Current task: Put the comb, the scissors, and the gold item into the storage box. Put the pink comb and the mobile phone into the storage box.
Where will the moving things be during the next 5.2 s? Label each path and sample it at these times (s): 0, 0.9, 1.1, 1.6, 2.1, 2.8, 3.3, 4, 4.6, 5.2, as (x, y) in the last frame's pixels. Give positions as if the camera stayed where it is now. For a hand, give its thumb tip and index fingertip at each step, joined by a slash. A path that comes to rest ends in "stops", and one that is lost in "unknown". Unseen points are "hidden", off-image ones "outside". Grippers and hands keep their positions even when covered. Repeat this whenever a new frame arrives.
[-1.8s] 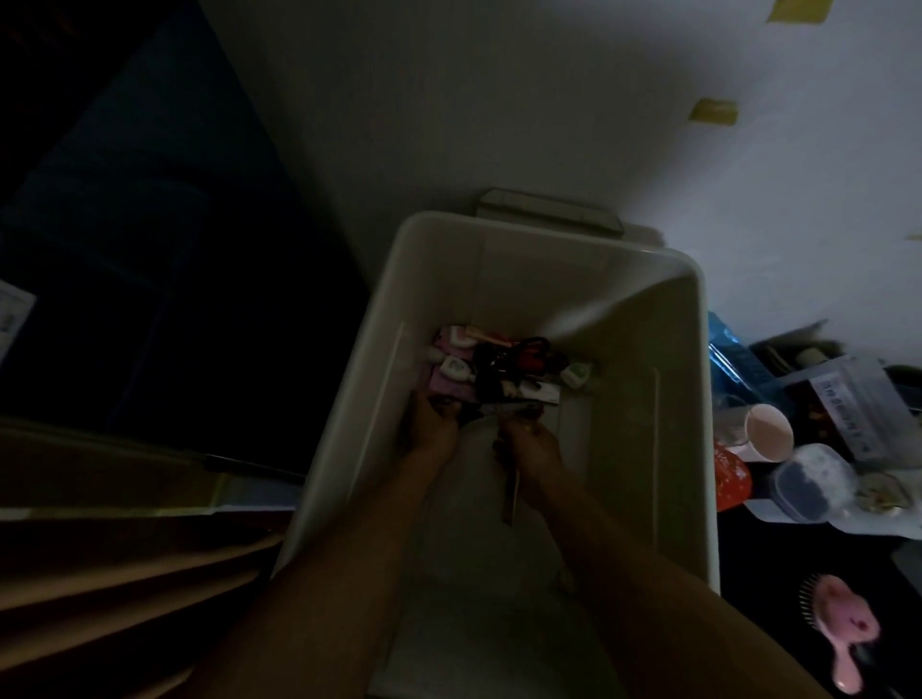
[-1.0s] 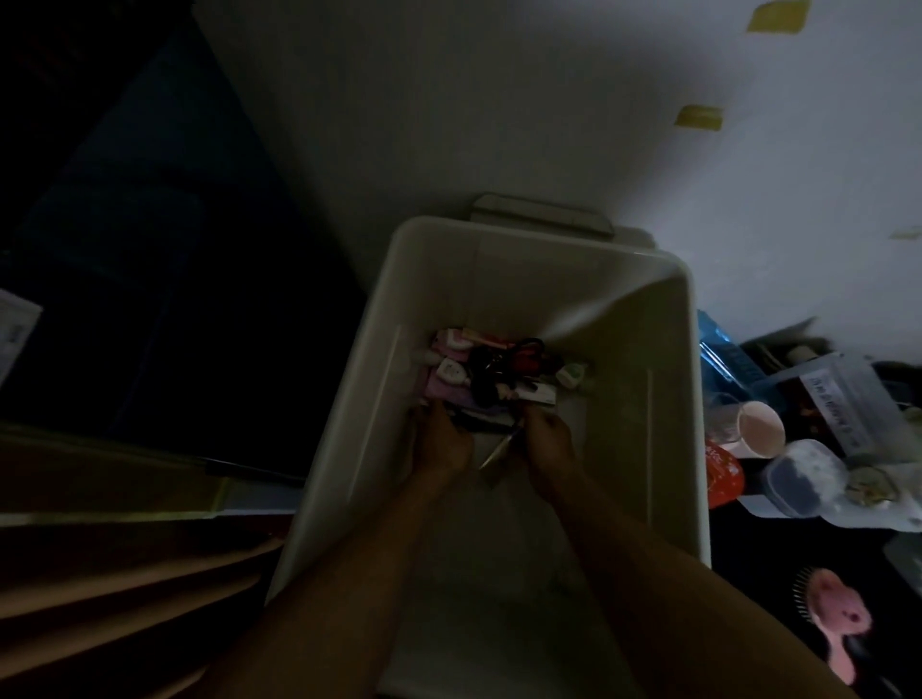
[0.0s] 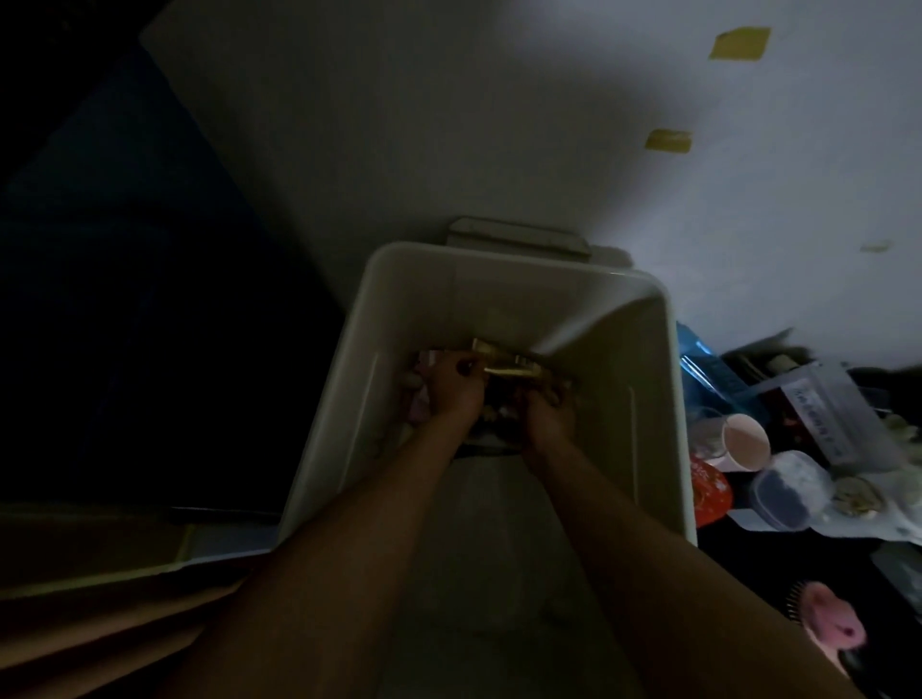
flat gold item: (507, 362) (537, 377) stops
pink hairbrush comb: (831, 623) (831, 623) (831, 623) (831, 623) (831, 623) (831, 623) (831, 623) (835, 629) (885, 630) (882, 627)
left hand: (476, 366)/(477, 357) (513, 380)/(512, 374) (508, 375)/(511, 376) (523, 392)/(537, 388) (612, 388)/(636, 382) (859, 466)/(894, 469) (826, 510)/(845, 507) (852, 599)/(864, 598) outside/(880, 589) outside/(883, 586)
right hand: (520, 389)/(537, 374) (534, 409)/(533, 392) (545, 412)/(538, 392) (582, 422)/(574, 390) (710, 428)/(703, 384) outside outside/(919, 528) (842, 625)/(838, 589) (905, 634)/(893, 602) outside

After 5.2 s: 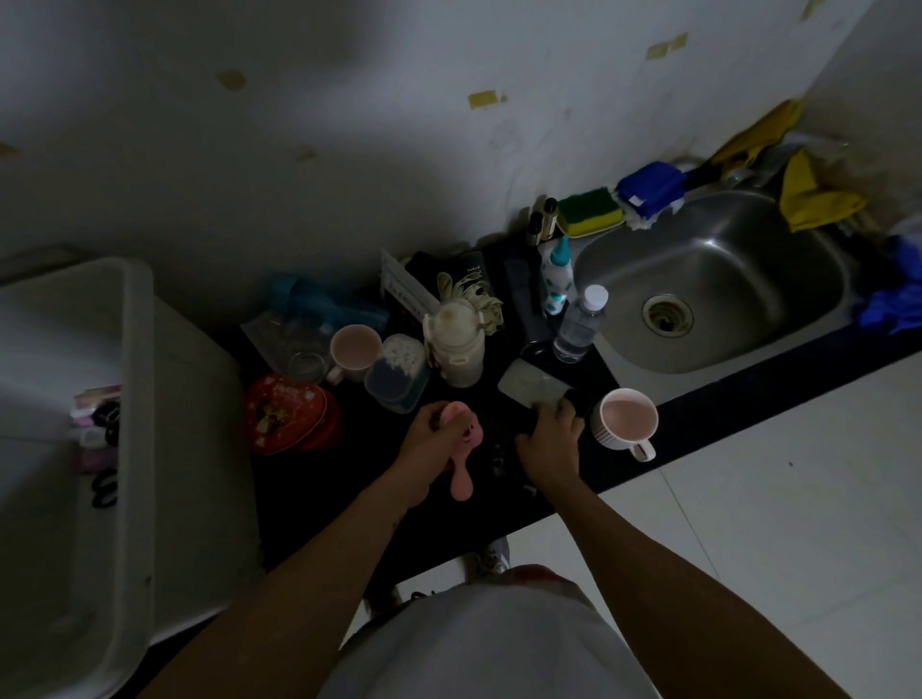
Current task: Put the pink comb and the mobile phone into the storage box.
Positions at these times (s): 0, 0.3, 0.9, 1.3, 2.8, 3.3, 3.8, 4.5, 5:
pink hairbrush comb: (462, 440) (450, 443) (362, 434) (205, 382) (68, 457) (95, 452) (120, 452) (146, 447) (167, 441)
mobile phone: (536, 389) (528, 406) (429, 401) (289, 366) (167, 438) (182, 446) (196, 454) (197, 452) (194, 464)
left hand: (465, 413)/(459, 408) (455, 416)/(449, 411) (358, 392)/(365, 396) (183, 336)/(201, 335) (48, 434)/(69, 433) (84, 427)/(99, 426) (108, 425)/(124, 426) (131, 422)/(142, 427) unknown
right hand: (525, 439)/(536, 409) (534, 450)/(548, 423) (435, 430)/(442, 435) (292, 388)/(281, 372) (157, 468)/(172, 466) unknown

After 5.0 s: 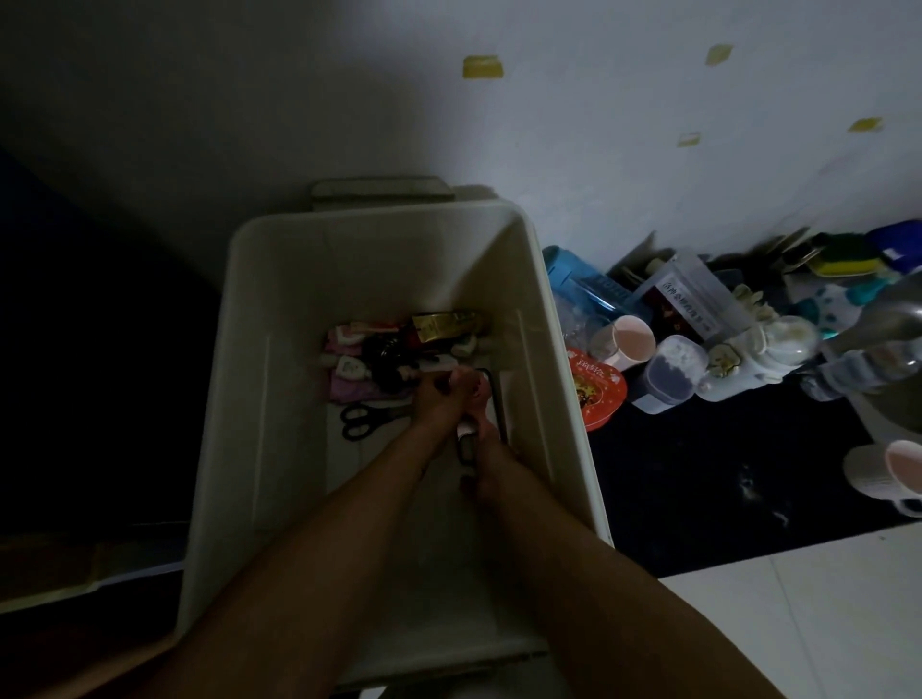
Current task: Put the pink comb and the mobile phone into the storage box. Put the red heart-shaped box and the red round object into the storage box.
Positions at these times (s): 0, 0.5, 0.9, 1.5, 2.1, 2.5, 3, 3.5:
red heart-shaped box: (594, 388) (594, 388) (594, 388) (594, 388) (594, 388) (594, 388) (596, 391) (668, 338)

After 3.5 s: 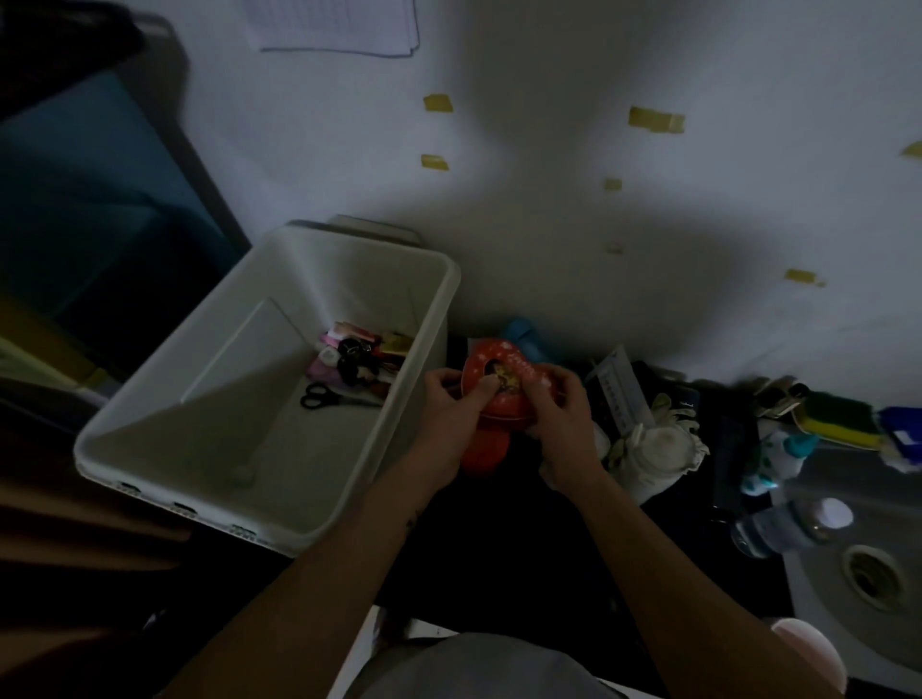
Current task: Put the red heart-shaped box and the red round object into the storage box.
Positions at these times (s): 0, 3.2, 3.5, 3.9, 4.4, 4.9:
red heart-shaped box: (503, 380) hidden (317, 380) stops
right hand: (526, 377)/(534, 369) (316, 378)/(332, 379) (318, 363)/(325, 362) (357, 317)/(363, 304) (516, 355)/(509, 342) (497, 424)/(493, 409)

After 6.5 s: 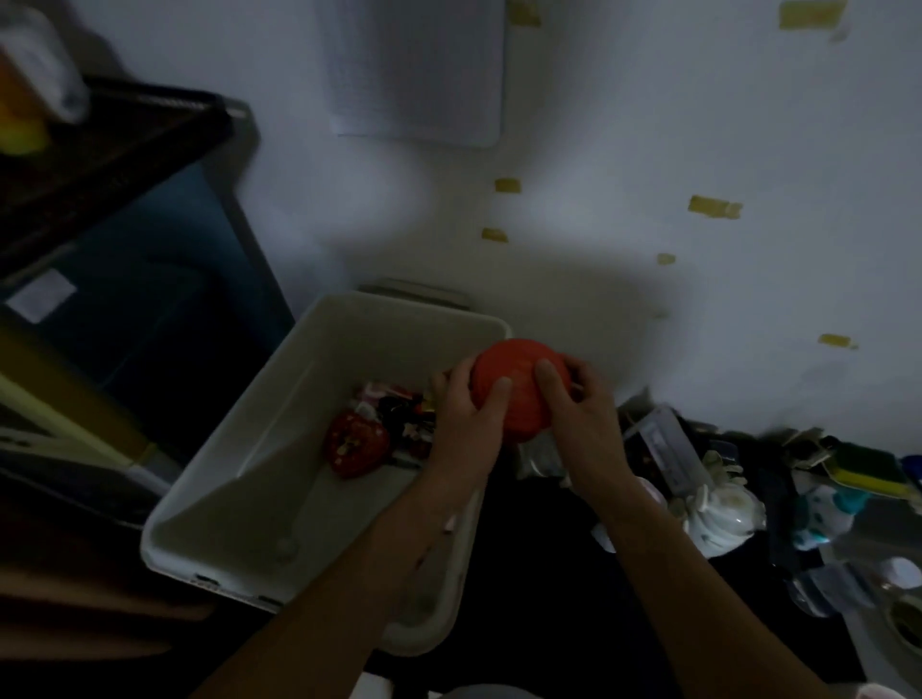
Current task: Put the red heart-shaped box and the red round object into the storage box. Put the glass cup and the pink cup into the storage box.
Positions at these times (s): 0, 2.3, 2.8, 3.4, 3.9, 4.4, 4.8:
red round container: (519, 388) (397, 451) (398, 454) (403, 462) stops
left hand: (503, 380)/(482, 355) (381, 452)/(379, 433) (388, 458)/(384, 442) (380, 440)/(377, 431) (453, 400)/(452, 369) (607, 450)/(608, 427) (589, 465)/(582, 452)

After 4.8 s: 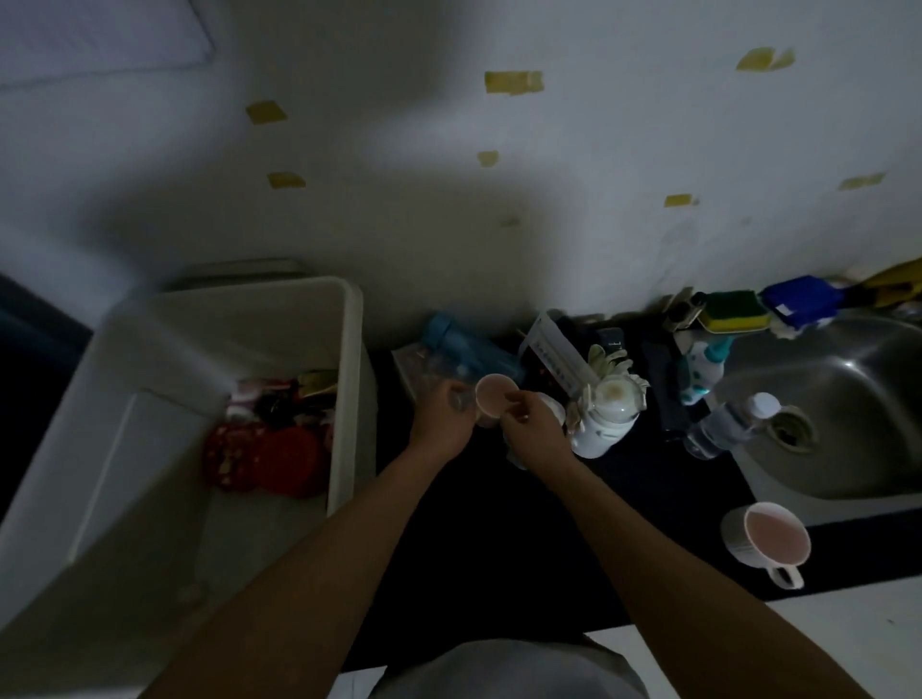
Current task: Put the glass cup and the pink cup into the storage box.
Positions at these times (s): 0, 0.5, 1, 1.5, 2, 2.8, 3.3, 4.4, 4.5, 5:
clear glass cup: (460, 399) (448, 411) (444, 405) (433, 369) (330, 317) (188, 444) (200, 490) (203, 513) (206, 513) (213, 514)
pink cup: (496, 398) (496, 398) (498, 398) (490, 380) (460, 307) (251, 398) (250, 459) (267, 511) stops
left hand: (475, 404)/(467, 392) (462, 423)/(462, 407) (455, 411)/(451, 409) (448, 385)/(429, 378) (338, 352)/(296, 373) (162, 471)/(165, 456) (171, 497)/(186, 497) (200, 507)/(202, 501) (199, 508)/(204, 502) (209, 536)/(212, 524)
right hand: (505, 418)/(504, 404) (471, 419)/(472, 418) (472, 421)/(472, 430) (471, 393)/(482, 390) (420, 342)/(451, 339) (209, 448)/(210, 444) (206, 497)/(227, 483) (219, 580)/(252, 534) (220, 577)/(255, 532) (221, 563)/(256, 517)

